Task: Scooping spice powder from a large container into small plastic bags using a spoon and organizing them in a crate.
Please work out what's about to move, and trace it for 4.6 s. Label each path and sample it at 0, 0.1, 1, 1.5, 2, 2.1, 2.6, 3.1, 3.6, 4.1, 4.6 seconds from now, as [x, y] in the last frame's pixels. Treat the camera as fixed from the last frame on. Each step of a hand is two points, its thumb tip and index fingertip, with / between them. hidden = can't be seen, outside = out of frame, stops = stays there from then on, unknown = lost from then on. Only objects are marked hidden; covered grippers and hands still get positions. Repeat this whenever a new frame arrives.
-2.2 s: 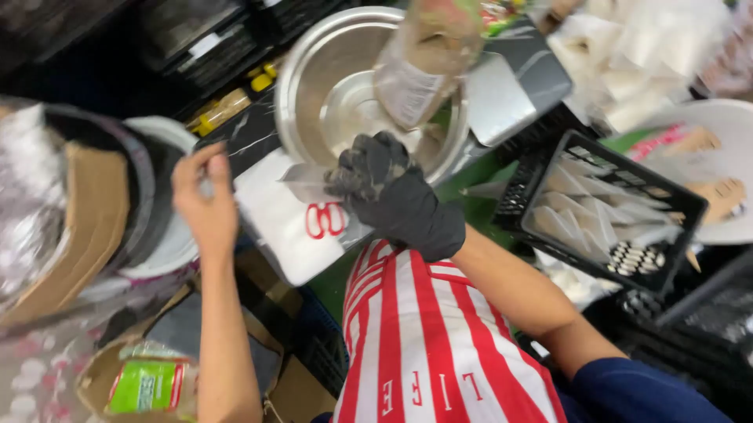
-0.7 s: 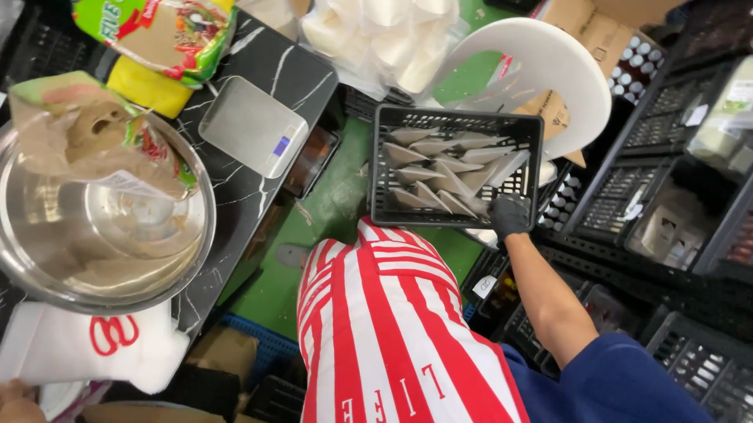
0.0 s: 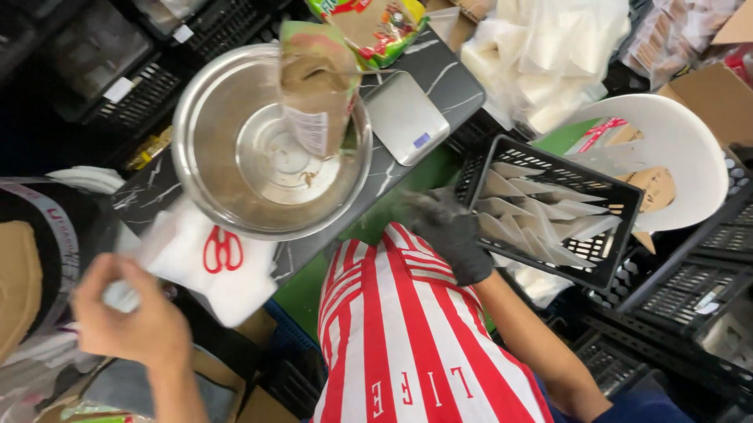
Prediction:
small translucent plastic bag: [144, 256] [208, 241] [197, 225] [278, 179] [240, 130] [243, 132] [180, 152] [234, 162] [231, 169] [230, 182] [220, 190]
left hand: [120, 261]/[109, 260] [155, 271]/[142, 267] [272, 273]/[255, 292] [262, 227]/[254, 248] [253, 196]/[247, 213] [242, 197]/[227, 199] [281, 195]/[270, 174] [171, 171]/[140, 164] [170, 180]/[134, 167] [165, 181]/[164, 194] [151, 187]/[159, 188]
right hand: [413, 213]/[409, 195] [340, 239]/[343, 189] [242, 275]/[251, 260] [271, 225]/[299, 241] [258, 142]/[265, 140] [251, 150]/[263, 152] [262, 168]/[252, 159] [279, 167]/[276, 172] [276, 160]/[280, 177] [295, 167]/[292, 183] [291, 189]/[283, 192]

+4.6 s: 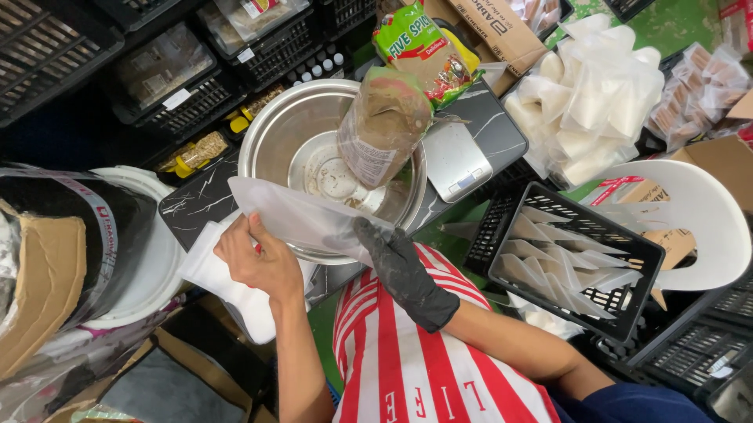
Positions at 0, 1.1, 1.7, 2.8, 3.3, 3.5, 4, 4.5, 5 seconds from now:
small translucent plastic bag: [306, 219] [322, 212] [344, 324] [383, 203] [387, 204] [387, 205] [386, 205] [361, 200] [333, 154]
metal spoon: [438, 119] [438, 119] [438, 119] [428, 98] [430, 113] [429, 113] [429, 114] [427, 100] [450, 87]
left hand: [251, 212]/[256, 213] [234, 237]/[246, 236] [371, 331]/[384, 272] [336, 179]/[347, 171] [348, 177]/[355, 169] [349, 179]/[356, 171] [353, 181]/[355, 173] [352, 187]/[324, 171] [358, 179]/[312, 124]
right hand: [368, 223]/[355, 224] [388, 202]/[379, 207] [377, 327]/[382, 312] [430, 107]/[424, 90] [443, 90]/[439, 110] [439, 94]/[430, 103] [455, 86]/[434, 105] [466, 70]/[435, 86] [495, 47]/[467, 70]

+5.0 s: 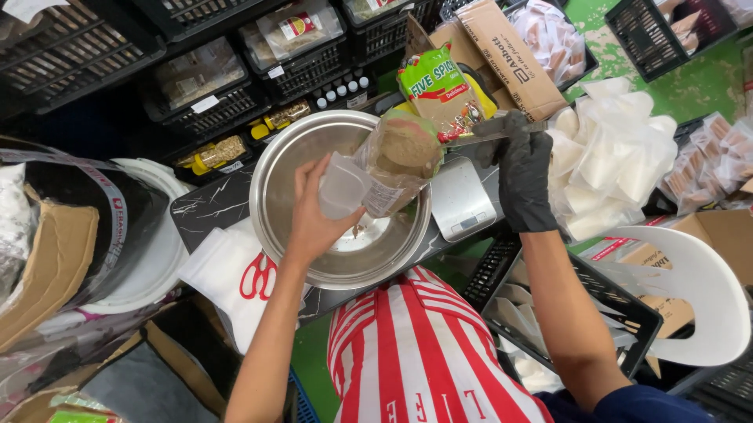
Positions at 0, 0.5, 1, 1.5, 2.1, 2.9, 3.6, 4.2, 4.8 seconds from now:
small translucent plastic bag: [345, 188] [353, 184] [353, 192] [362, 195] [355, 196] [346, 188] [356, 192] [363, 192] [350, 192]
metal spoon: [464, 142] [380, 183] [445, 144] [418, 159] [436, 151] [418, 156] [435, 141] [415, 155] [440, 147]
left hand: [365, 215]/[329, 157] [374, 218]/[350, 152] [372, 217]/[337, 170] [379, 220]/[344, 172] [373, 216]/[337, 172] [364, 219]/[340, 156] [373, 210]/[338, 168] [380, 215]/[345, 171] [370, 212]/[336, 167]
right hand: [509, 114]/[481, 129] [372, 190]/[373, 195] [479, 131]/[458, 134] [438, 145]/[421, 149] [464, 139]/[448, 140] [443, 126]/[427, 139] [456, 129]/[439, 133] [432, 140]/[422, 149] [474, 135]/[465, 149]

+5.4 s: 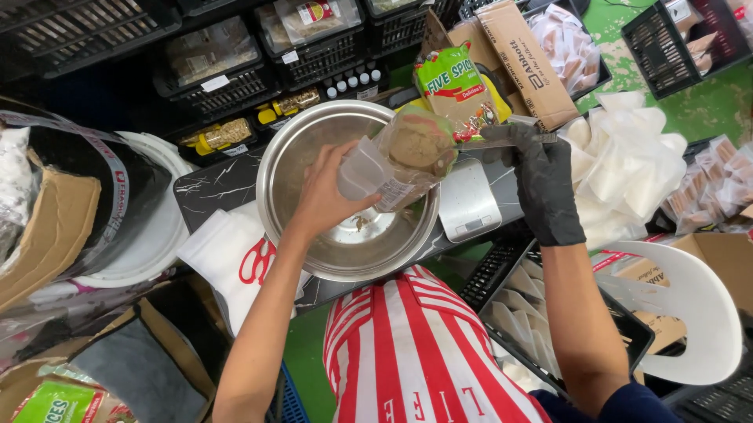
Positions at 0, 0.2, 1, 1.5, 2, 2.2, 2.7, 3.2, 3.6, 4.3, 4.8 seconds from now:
small translucent plastic bag: [362, 173] [367, 179] [372, 191] [369, 194] [361, 182] [361, 175] [368, 187] [359, 181] [365, 182] [371, 191] [365, 189]
metal spoon: [475, 145] [437, 163] [433, 162] [443, 155] [467, 145] [477, 140] [404, 177] [436, 172] [426, 174] [421, 157] [446, 147]
left hand: [383, 204]/[358, 143] [385, 215]/[367, 150] [390, 210]/[357, 163] [388, 213]/[353, 165] [377, 207]/[350, 153] [376, 206]/[354, 148] [379, 221]/[368, 156] [371, 208]/[345, 150] [374, 208]/[352, 149] [377, 211]/[358, 158] [376, 211]/[353, 158]
right hand: [509, 122]/[493, 134] [464, 149]/[452, 154] [439, 157]/[437, 161] [469, 142]/[460, 149] [500, 130]/[480, 130] [510, 117]/[493, 119] [402, 181]/[397, 183] [429, 186]/[430, 177] [438, 173]/[435, 168] [424, 151]/[421, 153] [473, 132]/[466, 142]

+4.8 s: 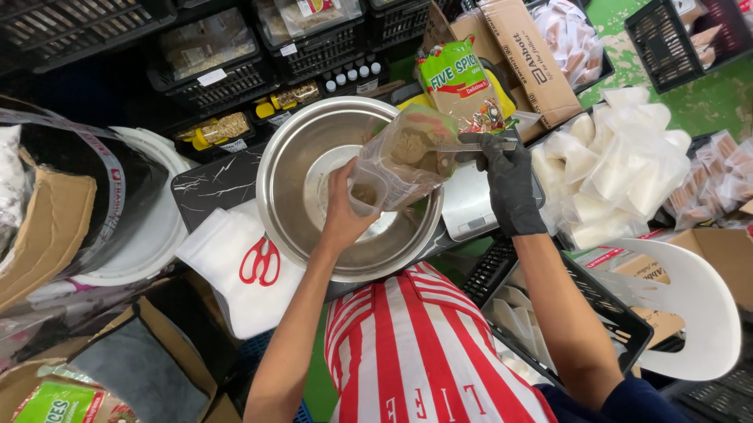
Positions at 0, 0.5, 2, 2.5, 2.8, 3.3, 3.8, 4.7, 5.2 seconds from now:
small translucent plastic bag: [368, 189] [361, 177] [362, 183] [358, 187] [363, 189] [358, 184] [362, 178] [366, 191] [498, 212]
metal spoon: [452, 147] [469, 147] [424, 191] [450, 167] [443, 173] [464, 152] [484, 148] [466, 177] [519, 147]
left hand: [379, 211]/[355, 157] [377, 203]/[350, 145] [376, 207]/[346, 151] [374, 209]/[342, 154] [378, 209]/[346, 155] [375, 207]/[343, 152] [368, 212]/[351, 147] [378, 223]/[357, 160] [506, 245]/[504, 169]
right hand: [480, 132]/[473, 141] [503, 132]/[488, 137] [429, 194]/[424, 191] [465, 160]/[461, 164] [472, 156]/[457, 161] [497, 140]/[483, 140] [524, 128]/[506, 131] [507, 179]/[494, 180] [560, 141]/[542, 138]

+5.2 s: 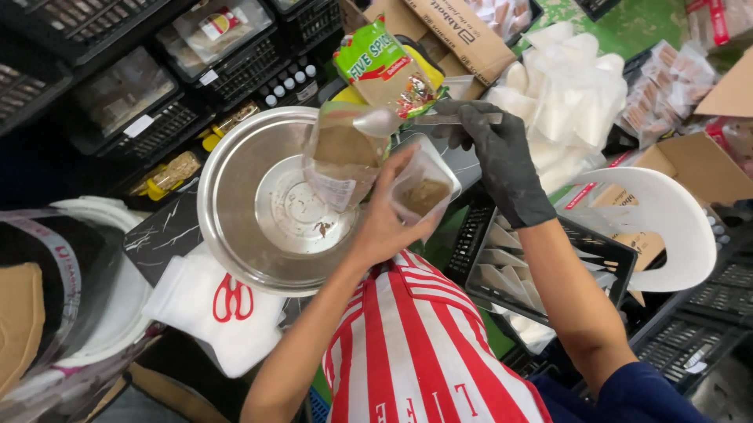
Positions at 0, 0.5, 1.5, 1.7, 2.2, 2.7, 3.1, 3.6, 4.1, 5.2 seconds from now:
small translucent plastic bag: [421, 190] [428, 165] [427, 168] [430, 169] [415, 245] [279, 260] [274, 229] [293, 193] [313, 185] [445, 163]
metal spoon: [424, 120] [416, 118] [395, 139] [394, 137] [377, 131] [364, 137] [377, 146] [387, 135] [341, 210] [472, 114]
left hand: [438, 220]/[415, 146] [449, 190]/[414, 124] [453, 208]/[415, 137] [442, 191]/[419, 135] [424, 267]/[404, 203] [314, 266]/[252, 228] [301, 243]/[241, 201] [318, 214]/[264, 171] [334, 206]/[277, 162] [454, 182]/[435, 129]
right hand: [458, 104]/[444, 105] [437, 102]/[424, 111] [414, 121]/[402, 131] [407, 121]/[398, 126] [385, 115]/[385, 116] [377, 120]/[368, 125] [403, 128]/[391, 133] [422, 114]/[409, 120] [348, 224]/[349, 214] [514, 106]/[497, 108]

